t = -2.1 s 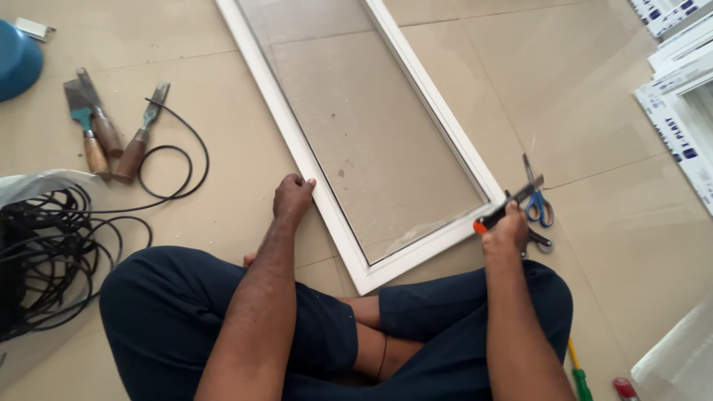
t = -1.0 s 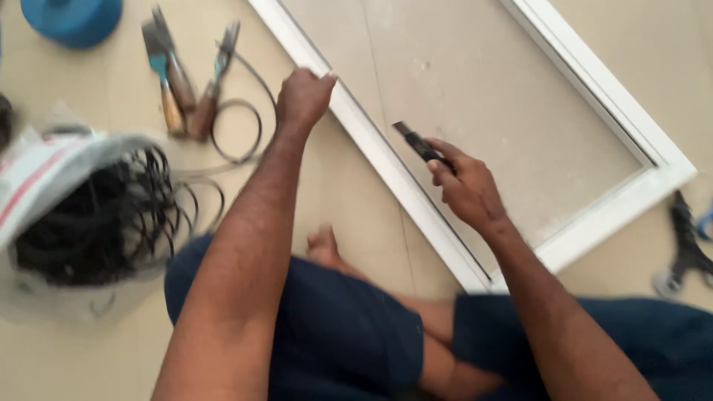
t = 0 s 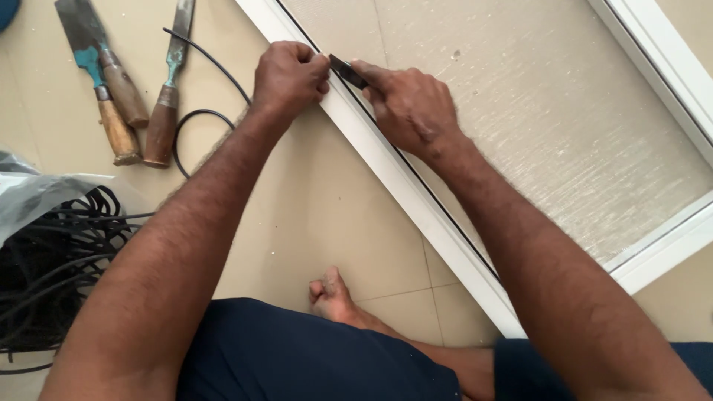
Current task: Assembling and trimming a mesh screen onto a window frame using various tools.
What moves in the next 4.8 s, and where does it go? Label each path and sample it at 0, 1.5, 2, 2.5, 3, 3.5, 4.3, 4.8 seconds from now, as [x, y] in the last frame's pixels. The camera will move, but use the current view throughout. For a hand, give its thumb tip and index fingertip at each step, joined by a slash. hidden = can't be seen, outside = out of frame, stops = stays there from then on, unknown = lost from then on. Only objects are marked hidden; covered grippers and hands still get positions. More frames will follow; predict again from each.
black utility knife with orange end: [352, 76] [430, 155] [523, 253] [569, 305] [500, 219] [451, 193] [526, 323] [553, 317]
left hand: [324, 57]/[324, 77] [353, 76]/[350, 91] [393, 126]/[386, 141] [374, 101]/[374, 110] [399, 145]/[392, 156] [399, 145]/[395, 162] [407, 141]/[404, 156] [483, 256]/[464, 251]
right hand: [371, 89]/[356, 62] [450, 171]/[436, 142] [540, 283]/[531, 240] [575, 328]/[578, 281] [513, 246]/[508, 206] [467, 216]/[460, 181] [557, 354]/[538, 309] [571, 343]/[564, 301]

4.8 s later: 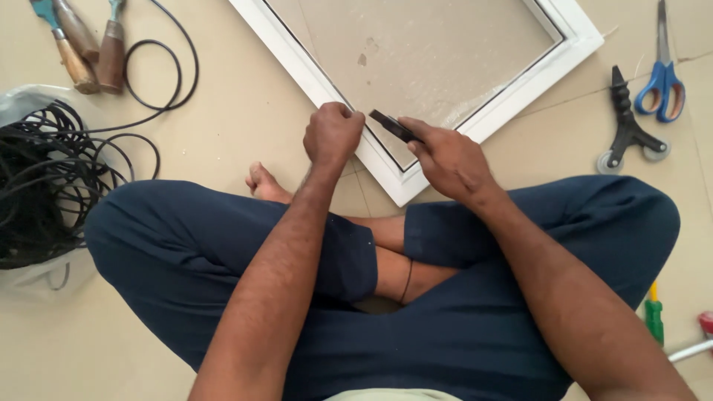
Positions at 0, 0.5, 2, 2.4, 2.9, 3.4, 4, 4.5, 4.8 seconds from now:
black utility knife with orange end: [396, 128] [388, 131] [423, 160] [413, 160] [416, 170] [471, 136] [458, 161] [444, 163] [441, 164]
left hand: [360, 115]/[350, 119] [355, 110]/[351, 125] [388, 144]/[376, 151] [383, 143]/[373, 148] [383, 142]/[373, 147] [399, 163]/[381, 164] [403, 159]/[390, 157] [410, 160]/[388, 163] [405, 159]/[392, 162]
right hand: [411, 143]/[403, 114] [404, 147]/[395, 121] [441, 173]/[428, 149] [432, 174]/[417, 153] [438, 185]/[419, 163] [480, 158]/[471, 133] [474, 168]/[464, 146] [458, 170]/[445, 152] [455, 171]/[443, 153]

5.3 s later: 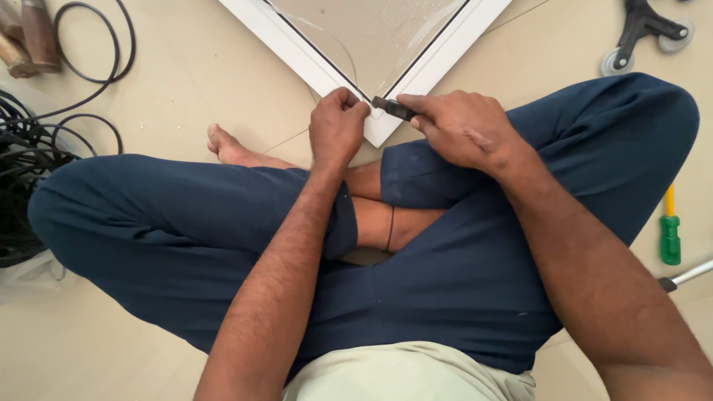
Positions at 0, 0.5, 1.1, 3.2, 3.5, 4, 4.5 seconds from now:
black utility knife with orange end: [398, 109] [379, 114] [380, 125] hidden outside [599, 63] [557, 43]
white window frame with mesh screen: [368, 28] [368, 28] [368, 28] [368, 28] outside outside outside
left hand: [364, 107]/[358, 113] [362, 106]/[356, 110] [360, 105]/[360, 112] outside [325, 30]/outside outside [324, 19]/[331, 20]
right hand: [415, 122]/[403, 99] [399, 156]/[391, 106] [399, 164]/[395, 114] unknown

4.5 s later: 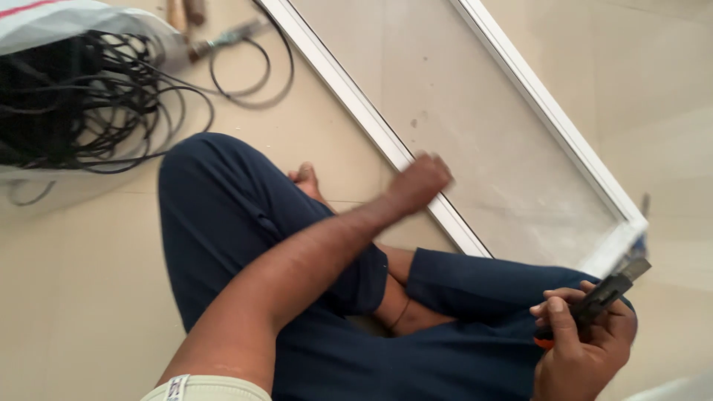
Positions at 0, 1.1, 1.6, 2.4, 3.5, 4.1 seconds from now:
black utility knife with orange end: [594, 303] [275, 79] [234, 56] [258, 71] [257, 69] [353, 148]
white window frame with mesh screen: [457, 123] [380, 93] stops
left hand: [434, 181]/[436, 184] [215, 56]/[205, 59] [204, 44]/[202, 54] [205, 36]/[204, 45] [219, 58]/[217, 69] [211, 51]/[210, 61]
right hand: [558, 297]/[585, 293] [285, 88]/[281, 66] [245, 64]/[239, 46] [273, 82]/[263, 62] [271, 78]/[262, 61] [383, 160]/[357, 144]

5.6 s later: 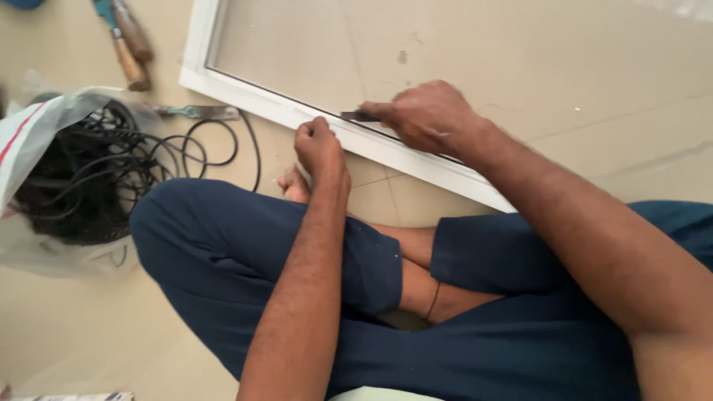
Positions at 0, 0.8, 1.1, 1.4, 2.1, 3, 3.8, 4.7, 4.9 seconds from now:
black utility knife with orange end: [363, 116] [489, 159] [504, 134] [474, 124] [469, 140] [463, 197] [540, 111] outside outside
thin strip of mesh offcut: [306, 114] [306, 126] [313, 108] [386, 134] [387, 142] [341, 224] [319, 177] outside hidden
left hand: [321, 119]/[328, 125] [286, 114]/[293, 121] [311, 113]/[322, 120] [406, 129]/[407, 148] [404, 142]/[402, 155] [285, 196]/[292, 210] [224, 184]/[241, 200] outside [535, 137]/[541, 131]
right hand: [386, 121]/[367, 107] [527, 156]/[494, 146] [529, 149]/[507, 125] [500, 137]/[480, 110] [500, 149]/[472, 130] [487, 185]/[465, 185] [551, 105]/[541, 105] outside outside

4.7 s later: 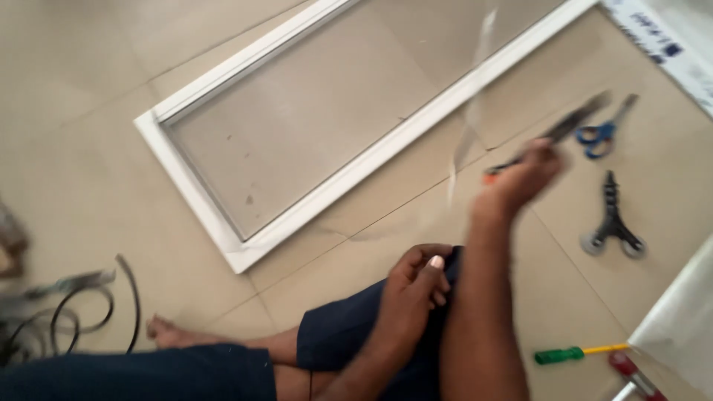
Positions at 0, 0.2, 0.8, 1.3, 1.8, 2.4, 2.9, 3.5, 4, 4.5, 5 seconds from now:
black utility knife with orange end: [548, 138] [565, 119] [326, 151] [272, 160] [229, 169] [154, 181] [136, 177] [148, 183] [194, 189] [166, 183] [166, 182]
white window frame with mesh screen: [351, 100] [351, 100] [313, 115] [286, 120] [262, 121] [248, 141] stops
left hand: [428, 261]/[436, 262] [303, 253]/[311, 248] [199, 217]/[204, 237] [211, 237]/[217, 239] [165, 203]/[168, 215] [117, 179]/[126, 182] [109, 175]/[124, 182] [112, 169]/[125, 178] [154, 181]/[157, 190] [141, 174]/[150, 188] [144, 172]/[150, 187]
right hand: [534, 144]/[530, 151] [551, 127]/[549, 127] [327, 154]/[328, 153] [273, 168]/[278, 164] [234, 181]/[240, 169] [158, 189]/[162, 170] [148, 186]/[142, 165] [161, 190]/[154, 172] [198, 202]/[202, 176] [177, 192]/[174, 171] [184, 192]/[176, 174]

